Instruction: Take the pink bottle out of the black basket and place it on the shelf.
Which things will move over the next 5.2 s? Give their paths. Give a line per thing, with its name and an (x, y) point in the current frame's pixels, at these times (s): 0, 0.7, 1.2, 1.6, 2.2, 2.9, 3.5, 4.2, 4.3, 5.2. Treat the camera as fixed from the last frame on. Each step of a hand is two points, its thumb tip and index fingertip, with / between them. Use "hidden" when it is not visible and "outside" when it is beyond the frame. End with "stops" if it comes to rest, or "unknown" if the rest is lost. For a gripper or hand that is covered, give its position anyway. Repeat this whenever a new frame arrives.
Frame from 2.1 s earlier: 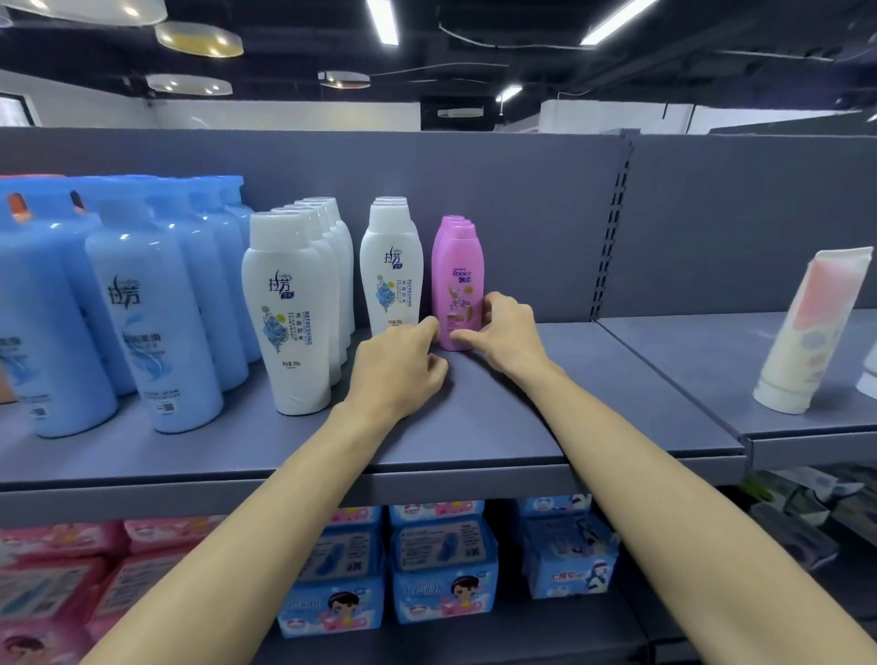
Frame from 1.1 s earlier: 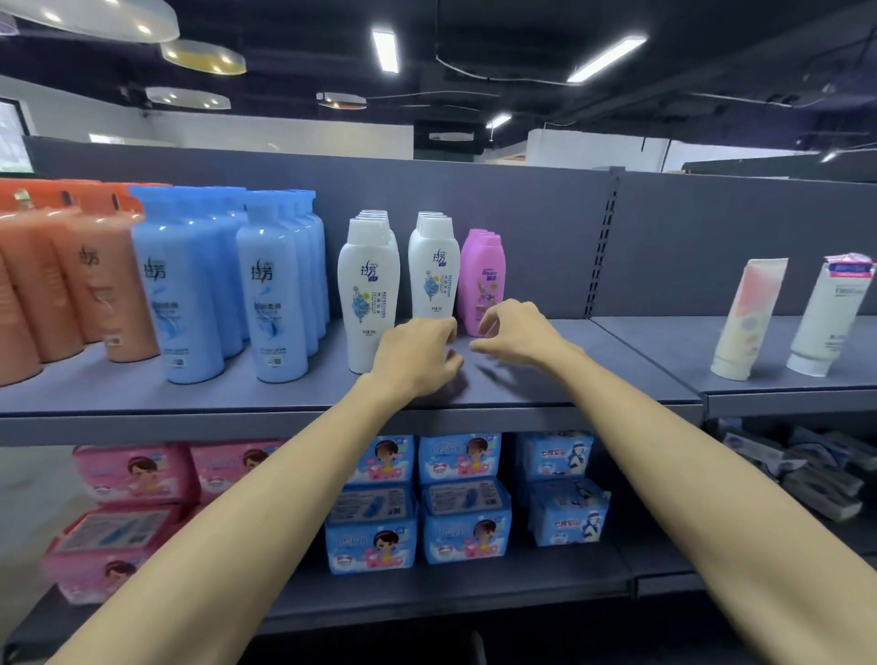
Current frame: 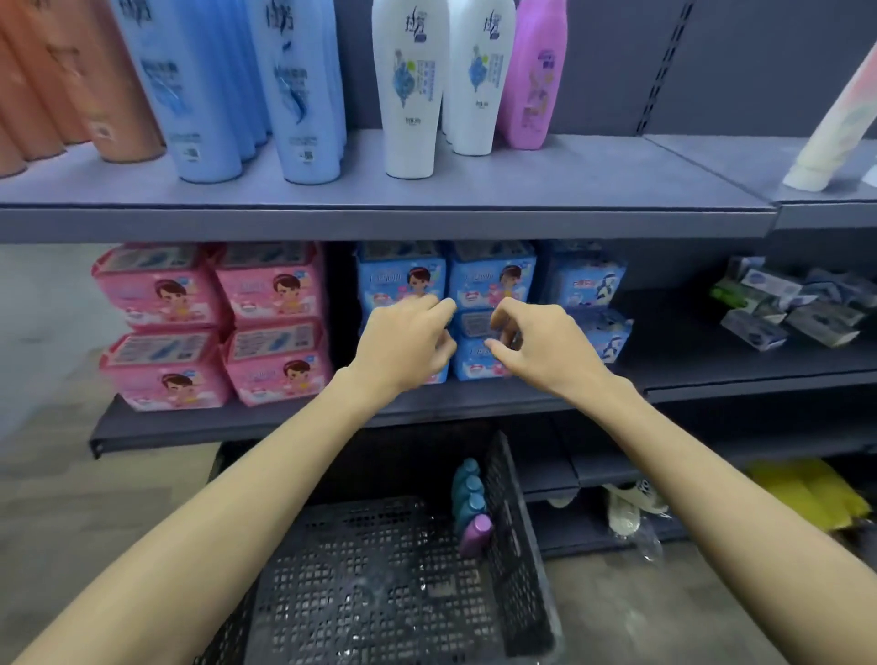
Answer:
pink shampoo bottle: (476, 536) (476, 536) (476, 536) (470, 537) (463, 538) (466, 521) (465, 465) (434, 425) (431, 416) (473, 258)
left hand: (439, 335)/(432, 329) (438, 505)/(431, 500) (449, 536)/(439, 530) (439, 541)/(430, 539) (431, 552)/(423, 540) (420, 519)/(411, 512) (414, 482)/(410, 475) (412, 418)/(406, 403) (412, 404)/(408, 384) (447, 273)/(429, 261)
right hand: (487, 342)/(496, 330) (484, 511)/(483, 491) (488, 541)/(483, 507) (481, 531)/(487, 516) (470, 541)/(475, 537) (467, 536)/(476, 520) (467, 469)/(485, 459) (443, 423)/(453, 404) (441, 409)/(452, 387) (484, 251)/(491, 212)

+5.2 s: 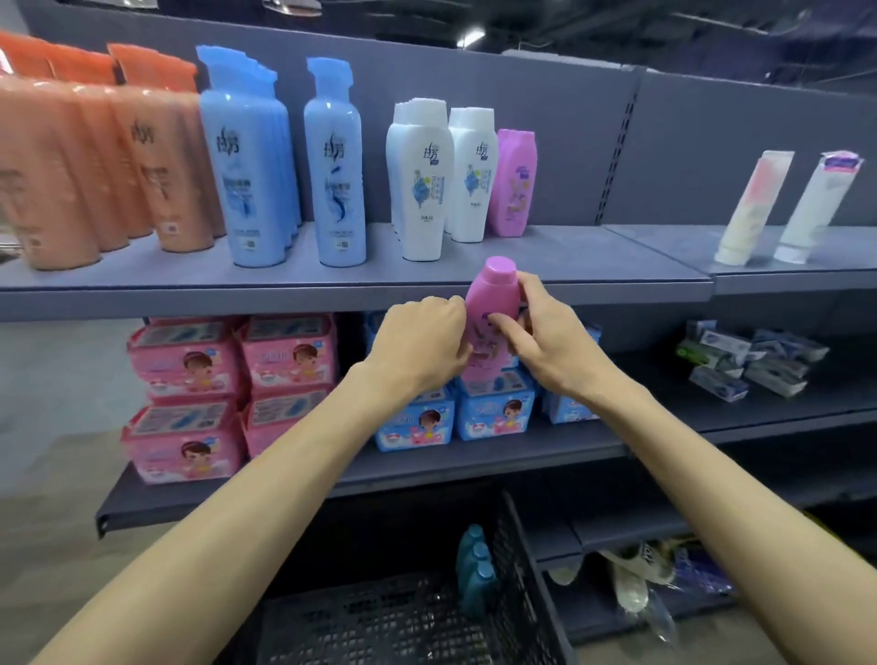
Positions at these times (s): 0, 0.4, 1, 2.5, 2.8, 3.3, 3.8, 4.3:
pink shampoo bottle: (488, 319) (528, 232) (562, 207) (516, 193) stops
left hand: (464, 333)/(449, 324) (503, 241)/(485, 232) (514, 224)/(506, 210) (498, 227)/(493, 227) (496, 229)/(490, 228) (511, 228)/(504, 223) (482, 240)/(478, 233) (438, 354)/(435, 343)
right hand: (494, 314)/(497, 284) (540, 216)/(540, 188) (576, 185)/(577, 171) (520, 219)/(534, 203) (524, 226)/(536, 207) (539, 225)/(545, 204) (520, 239)/(526, 219) (490, 357)/(493, 334)

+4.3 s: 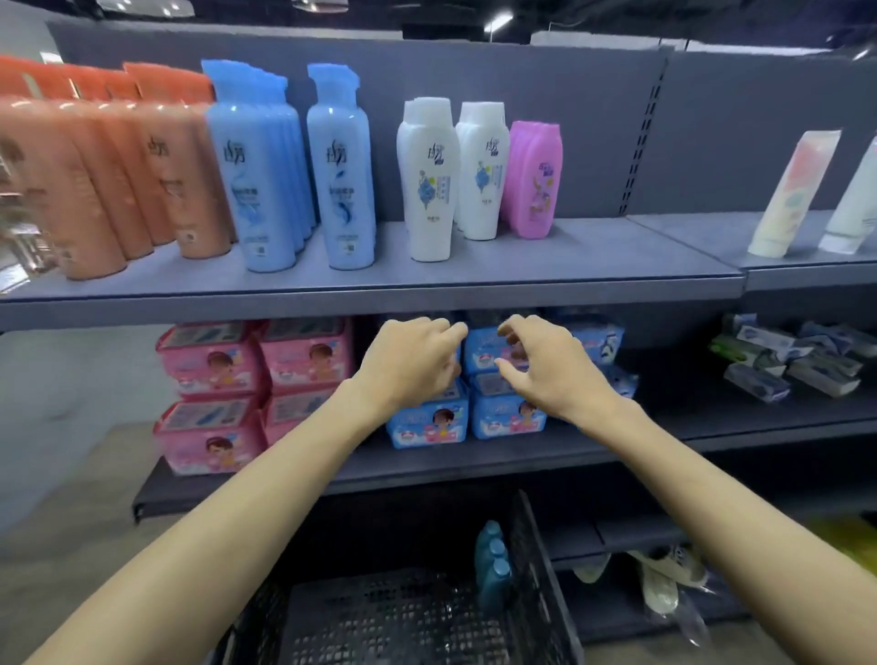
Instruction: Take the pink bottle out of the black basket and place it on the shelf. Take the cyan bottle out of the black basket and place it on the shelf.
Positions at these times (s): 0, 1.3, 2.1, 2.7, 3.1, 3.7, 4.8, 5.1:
cyan shampoo bottle: (495, 587) (495, 587) (488, 598) (485, 600) (474, 585) (465, 542) (483, 364) (508, 273)
left hand: (443, 358)/(440, 348) (454, 598)/(445, 573) (453, 642)/(445, 612) (448, 638)/(441, 611) (443, 614)/(437, 580) (433, 574)/(433, 534) (428, 383)/(432, 364) (454, 309)/(461, 295)
right hand: (497, 361)/(501, 337) (504, 590)/(503, 550) (482, 586)/(486, 589) (494, 599)/(487, 588) (482, 591)/(477, 567) (463, 545)/(477, 522) (483, 356)/(493, 334) (509, 256)/(519, 231)

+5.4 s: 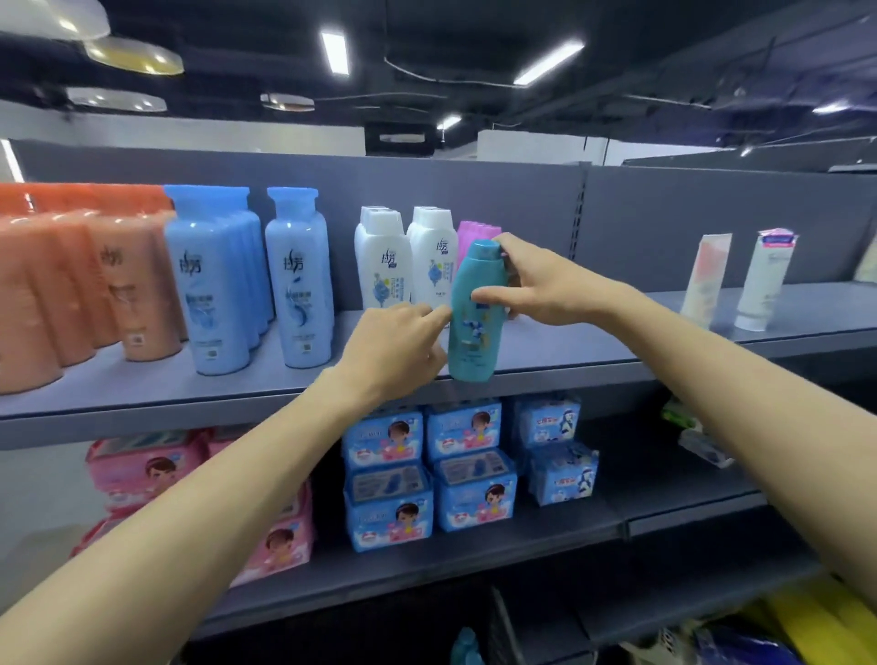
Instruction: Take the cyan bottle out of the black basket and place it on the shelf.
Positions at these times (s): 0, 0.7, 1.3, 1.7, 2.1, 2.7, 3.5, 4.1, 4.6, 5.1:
cyan shampoo bottle: (477, 311) (558, 280) (570, 278) (560, 273) (543, 268) (520, 260) stops
left hand: (431, 337)/(434, 321) (484, 320)/(483, 309) (493, 317)/(490, 305) (497, 313)/(493, 303) (491, 308)/(490, 300) (484, 308)/(487, 301) (485, 306)/(492, 297) (484, 307)/(491, 296) (480, 311)/(484, 299) (504, 316)/(499, 307)
right hand: (473, 292)/(481, 269) (549, 270)/(554, 253) (552, 317)/(566, 287) (546, 315)/(558, 286) (531, 307)/(546, 282) (509, 295)/(522, 273) (501, 291)/(516, 271) (505, 290)/(520, 270) (507, 291)/(521, 274) (513, 301)/(523, 288)

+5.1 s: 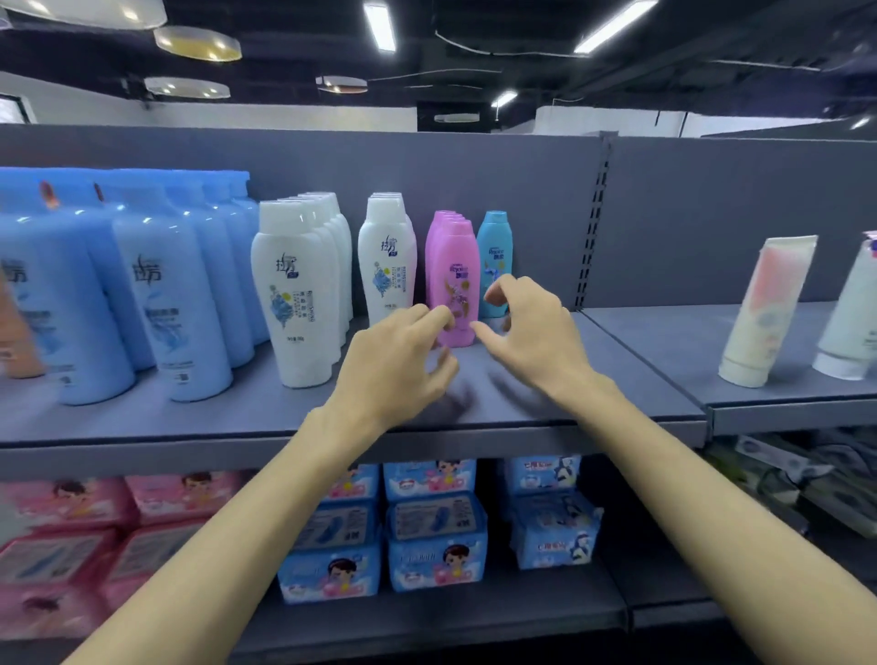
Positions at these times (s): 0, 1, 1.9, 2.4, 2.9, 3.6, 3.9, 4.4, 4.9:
cyan shampoo bottle: hidden outside outside outside outside outside outside outside (502, 535)
left hand: (447, 348)/(444, 334) outside outside outside outside outside outside outside (461, 583)/(447, 559)
right hand: (473, 324)/(490, 306) outside outside outside outside outside outside outside/(440, 658) (496, 518)/(500, 480)

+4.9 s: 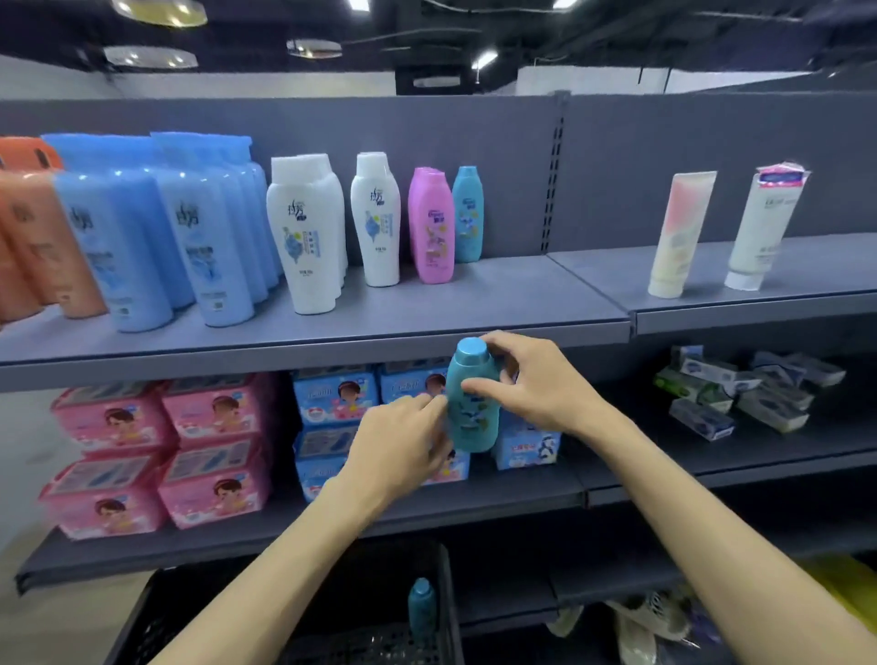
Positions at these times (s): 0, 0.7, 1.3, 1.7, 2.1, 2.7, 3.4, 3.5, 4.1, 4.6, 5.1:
cyan shampoo bottle: (471, 396) (479, 252) (482, 245) (488, 235) (485, 228) (474, 218) stops
left hand: (445, 438)/(434, 424) (453, 281)/(450, 260) (448, 286)/(451, 267) (448, 282)/(452, 263) (438, 265)/(436, 257) (433, 261)/(435, 249) (435, 258)/(439, 238) (434, 259)/(438, 238) (432, 262)/(435, 242) (430, 267)/(429, 245) (402, 252)/(402, 239)
right hand: (466, 384)/(470, 360) (473, 216)/(478, 202) (475, 301)/(490, 256) (480, 288)/(497, 251) (478, 279)/(495, 247) (469, 264)/(486, 238) (469, 261)/(485, 236) (470, 262)/(484, 236) (476, 255)/(491, 229) (490, 279)/(491, 254) (493, 272)/(493, 243)

